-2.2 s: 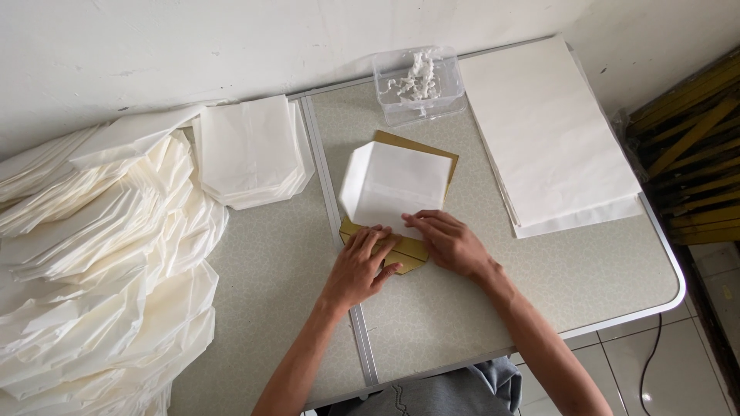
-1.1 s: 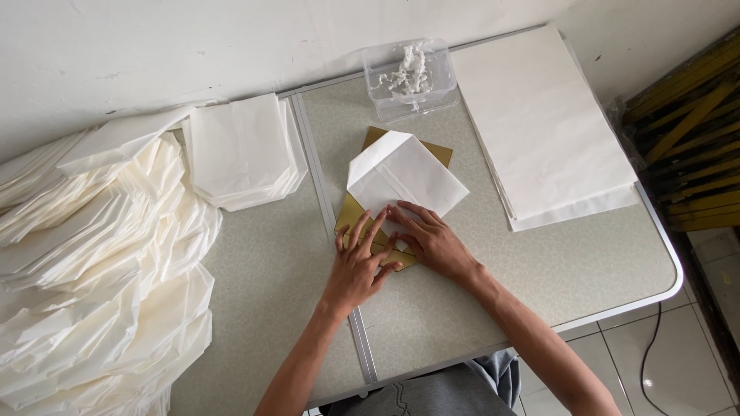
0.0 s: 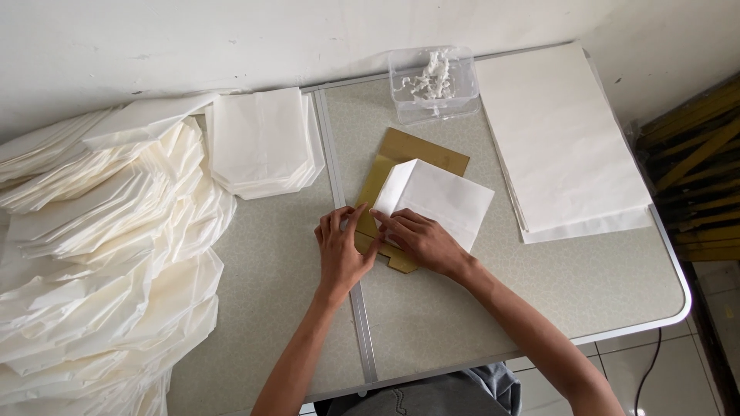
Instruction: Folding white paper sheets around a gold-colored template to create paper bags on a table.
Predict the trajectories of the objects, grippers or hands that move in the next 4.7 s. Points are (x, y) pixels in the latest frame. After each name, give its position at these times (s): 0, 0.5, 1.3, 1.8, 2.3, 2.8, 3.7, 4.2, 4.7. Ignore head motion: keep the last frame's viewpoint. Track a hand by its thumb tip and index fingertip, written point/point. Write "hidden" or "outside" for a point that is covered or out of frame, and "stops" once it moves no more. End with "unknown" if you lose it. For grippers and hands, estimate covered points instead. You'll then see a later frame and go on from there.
white folded paper bag: (434, 208) (434, 205) (433, 207) (432, 205) (431, 208) (432, 211) (427, 202) (424, 191) (361, 196)
left hand: (380, 240)/(367, 207) (382, 237)/(367, 204) (384, 240)/(366, 201) (384, 239)/(364, 203) (383, 239)/(376, 212) (382, 239)/(381, 216) (377, 230)/(376, 217) (374, 229)/(382, 218) (394, 236)/(380, 210)
right hand: (389, 233)/(373, 215) (387, 234)/(371, 216) (381, 212)/(365, 189) (377, 222)/(365, 204) (385, 214)/(376, 185) (401, 205)/(394, 164) (386, 217)/(378, 179) (393, 216)/(382, 187) (408, 207)/(411, 168)

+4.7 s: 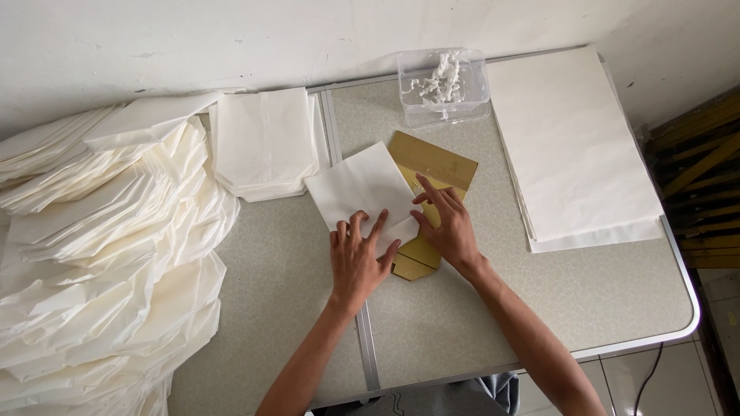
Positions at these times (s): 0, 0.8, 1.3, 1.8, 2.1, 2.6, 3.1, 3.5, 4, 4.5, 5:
left hand: (400, 242)/(386, 215) (403, 243)/(399, 197) (403, 243)/(396, 196) (403, 243)/(392, 195) (404, 242)/(393, 194) (404, 243)/(397, 196) (404, 243)/(398, 197) (405, 245)/(399, 198) (404, 243)/(399, 199) (405, 244)/(399, 199) (407, 244)/(394, 217)
right hand: (415, 213)/(419, 174) (416, 203)/(432, 152) (403, 230)/(417, 162) (395, 223)/(420, 160) (423, 199)/(434, 155) (399, 232)/(411, 171) (405, 222)/(429, 161) (422, 199)/(433, 156) (392, 229)/(410, 170) (416, 201)/(435, 154) (421, 200)/(435, 161)

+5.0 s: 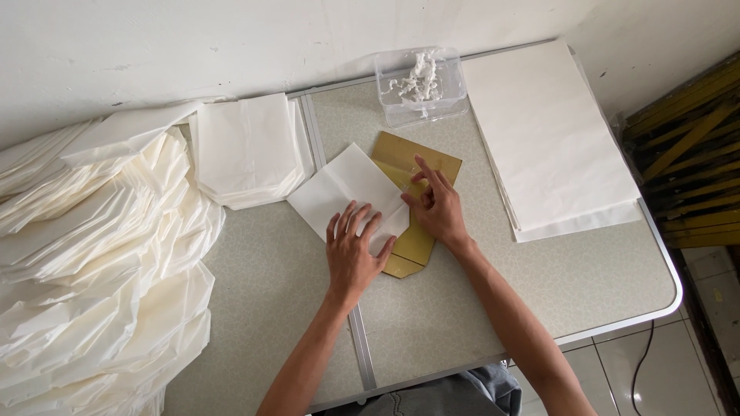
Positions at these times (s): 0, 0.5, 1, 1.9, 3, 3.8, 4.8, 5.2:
left hand: (395, 241)/(381, 215) (398, 240)/(391, 211) (399, 245)/(396, 212) (398, 249)/(391, 227) (398, 247)/(390, 235) (398, 248)/(389, 239) stops
right hand: (407, 197)/(418, 158) (401, 208)/(405, 166) (403, 212)/(405, 172) (392, 220)/(399, 172) (426, 203)/(414, 166) (404, 236)/(406, 171) (410, 235)/(404, 176) (404, 234)/(404, 177)

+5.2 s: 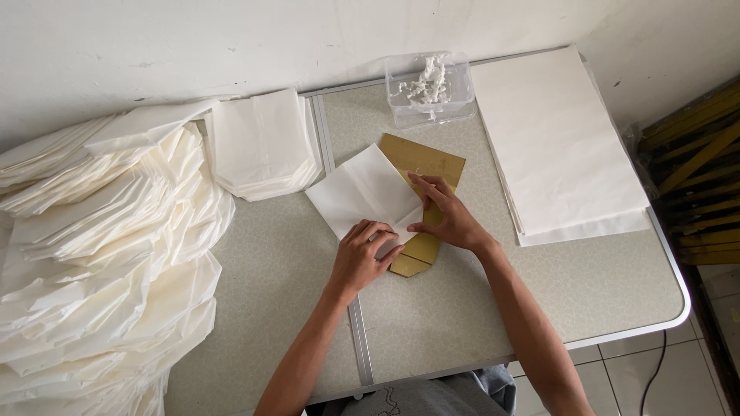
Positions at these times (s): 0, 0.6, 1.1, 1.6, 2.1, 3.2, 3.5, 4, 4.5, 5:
white folded paper bag: (367, 200) (370, 206) (370, 216) (407, 258) (413, 244) (435, 221) stops
left hand: (402, 247)/(397, 239) (409, 254)/(410, 244) (420, 225)/(419, 195) (397, 209)/(374, 204) (364, 221)/(368, 201) (389, 238)/(367, 187) (390, 239)/(367, 187) (390, 239)/(374, 190) stops
right hand: (408, 233)/(409, 177) (423, 207)/(422, 172) (438, 192)/(435, 163) (442, 190)/(440, 163) (418, 221)/(419, 182) (381, 225)/(379, 184) (374, 211)/(380, 159) (390, 226)/(381, 182) (384, 229)/(378, 181) (375, 206)/(379, 159)

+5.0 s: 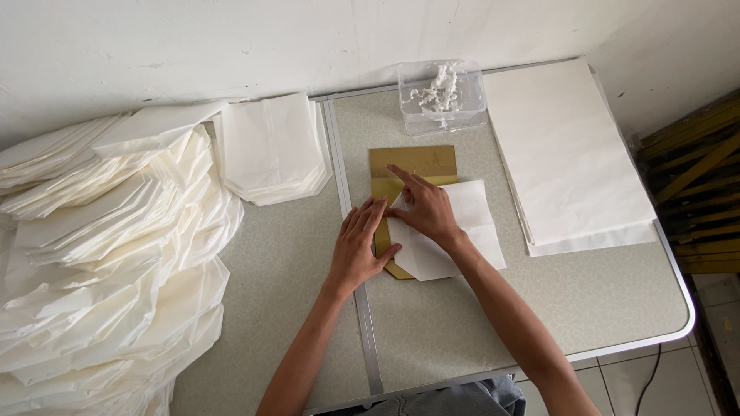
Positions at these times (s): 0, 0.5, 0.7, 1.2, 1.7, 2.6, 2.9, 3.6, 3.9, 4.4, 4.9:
left hand: (401, 246)/(387, 197) (404, 253)/(387, 196) (408, 263)/(388, 197) (408, 256)/(388, 198) (412, 251)/(382, 190) (404, 234)/(380, 191) stops
right hand: (385, 213)/(390, 166) (388, 224)/(385, 177) (387, 217)/(389, 172) (402, 240)/(392, 182) (390, 223)/(393, 169) (398, 218)/(401, 174) (393, 202)/(397, 164) (405, 221)/(399, 185) (388, 209)/(396, 166) (393, 206)/(395, 168) (387, 227)/(390, 174)

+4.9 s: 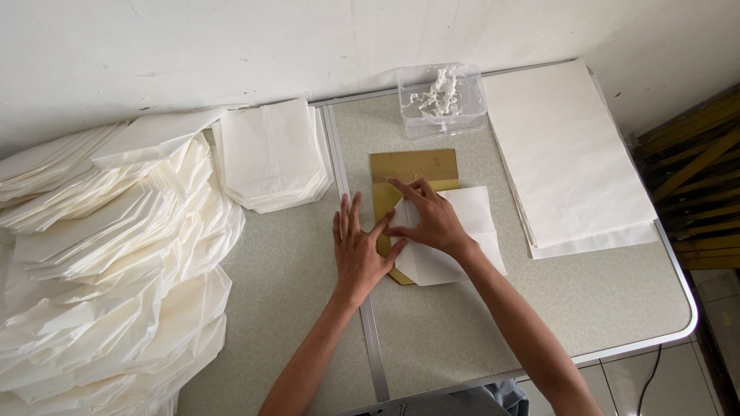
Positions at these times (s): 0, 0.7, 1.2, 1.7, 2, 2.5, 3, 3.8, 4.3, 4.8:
left hand: (407, 242)/(392, 213) (409, 253)/(382, 203) (407, 252)/(393, 214) (408, 267)/(392, 212) stops
right hand: (388, 233)/(390, 180) (386, 219)/(393, 167) (393, 239)/(392, 180) (385, 228)/(388, 176) (392, 249)/(388, 189) (383, 247)/(387, 182) (383, 221)/(391, 175) (385, 230)/(389, 177) (385, 221)/(390, 168) (399, 242)/(395, 176)

